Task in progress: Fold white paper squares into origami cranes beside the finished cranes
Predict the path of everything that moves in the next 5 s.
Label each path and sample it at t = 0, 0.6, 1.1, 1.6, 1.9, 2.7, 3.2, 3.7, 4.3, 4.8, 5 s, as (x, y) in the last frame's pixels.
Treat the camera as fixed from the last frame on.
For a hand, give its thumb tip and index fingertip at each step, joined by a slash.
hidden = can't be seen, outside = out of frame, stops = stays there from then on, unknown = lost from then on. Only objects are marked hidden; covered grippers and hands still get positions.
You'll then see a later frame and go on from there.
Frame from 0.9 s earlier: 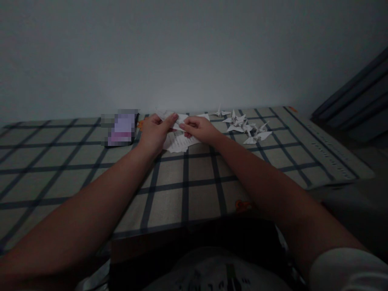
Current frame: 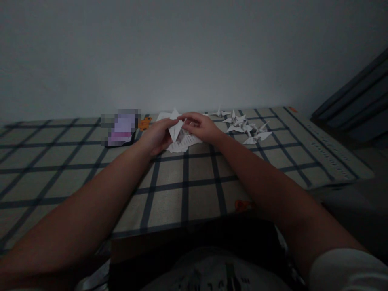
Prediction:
partly folded white paper crane: (176, 129) (179, 123) stops
left hand: (178, 121)/(180, 121) (177, 119)/(179, 119) (178, 122)/(176, 122) (182, 125)/(179, 126) (183, 126)/(182, 127) (184, 128)/(182, 128) (184, 126)/(180, 127) (186, 127)/(180, 129) (184, 124)/(178, 128) stops
right hand: (184, 126)/(178, 120) (186, 125)/(182, 125) (185, 127)/(181, 123) (185, 126)/(184, 126) (185, 124)/(185, 125) (187, 120)/(189, 114) (184, 121)/(186, 126) (185, 123)/(189, 129) (183, 124)/(187, 129) stops

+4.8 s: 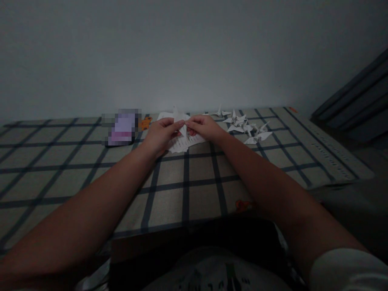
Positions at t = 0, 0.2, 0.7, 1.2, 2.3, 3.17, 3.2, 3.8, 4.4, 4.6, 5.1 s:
left hand: (186, 122)/(180, 126) (185, 122)/(179, 127) (183, 120)/(178, 125) (180, 118)/(177, 121) (176, 114)/(173, 119) (178, 119)/(177, 122) (179, 120)/(177, 123) (180, 119)/(178, 122) (184, 121)/(182, 123) (180, 117)/(177, 121) (179, 114)/(180, 119)
right hand: (184, 124)/(187, 130) (183, 127)/(187, 132) (183, 128)/(188, 134) (182, 129)/(187, 135) (181, 128)/(185, 134) (180, 131)/(181, 122) (180, 131)/(182, 124) (183, 125)/(183, 126) (184, 122)/(183, 119) (184, 122)/(185, 121) (183, 120)/(187, 123)

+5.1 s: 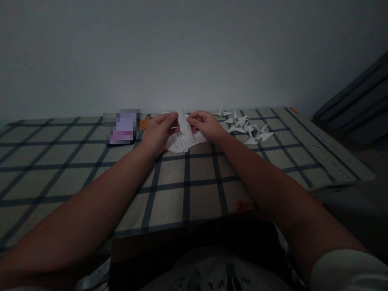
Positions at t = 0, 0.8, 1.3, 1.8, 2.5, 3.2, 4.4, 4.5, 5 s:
partly folded white paper crane: (184, 126) (184, 127) (185, 130) (186, 129) (186, 128) (186, 127) (183, 122) (183, 121) (180, 119)
left hand: (180, 114)/(181, 119) (179, 117)/(180, 120) (182, 119)/(183, 123) (186, 124)/(183, 118) (187, 123)/(185, 127) (186, 124)/(182, 128) (184, 122)/(184, 121) (185, 123)/(185, 122) (183, 122)/(180, 121)

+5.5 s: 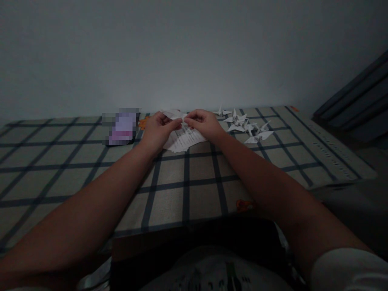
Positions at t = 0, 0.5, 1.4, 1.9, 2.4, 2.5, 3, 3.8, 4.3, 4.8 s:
left hand: (182, 121)/(178, 117) (183, 121)/(179, 115) (181, 123)/(171, 117) (184, 125)/(176, 120) (184, 125)/(176, 119) (184, 126)/(176, 118) (181, 121)/(176, 123) (182, 120)/(181, 127) (182, 120)/(178, 126) (182, 118)/(177, 116)
right hand: (184, 120)/(185, 120) (183, 121)/(186, 120) (185, 124)/(186, 117) (185, 128)/(184, 120) (184, 128)/(183, 119) (185, 129)/(183, 120) (185, 131)/(184, 120) (183, 120)/(189, 124) stops

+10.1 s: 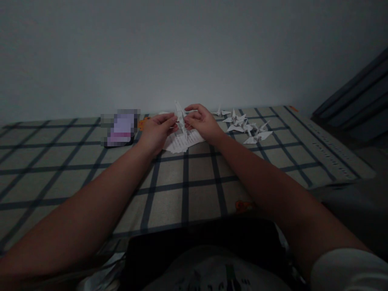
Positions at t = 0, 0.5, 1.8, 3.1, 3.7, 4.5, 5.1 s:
partly folded white paper crane: (181, 120) (184, 127) (183, 125) (181, 125) (182, 122) stops
left hand: (178, 118)/(179, 117) (183, 125)/(180, 123) (183, 121)/(182, 121) (182, 123)/(181, 119) (181, 121)/(178, 121) (181, 122)/(180, 123) (181, 125)/(178, 114)
right hand: (184, 119)/(185, 111) (182, 124)/(184, 121) (181, 124)/(183, 116) (183, 127)/(182, 120) (182, 123)/(182, 121) (182, 122)/(185, 122) (182, 120)/(186, 121)

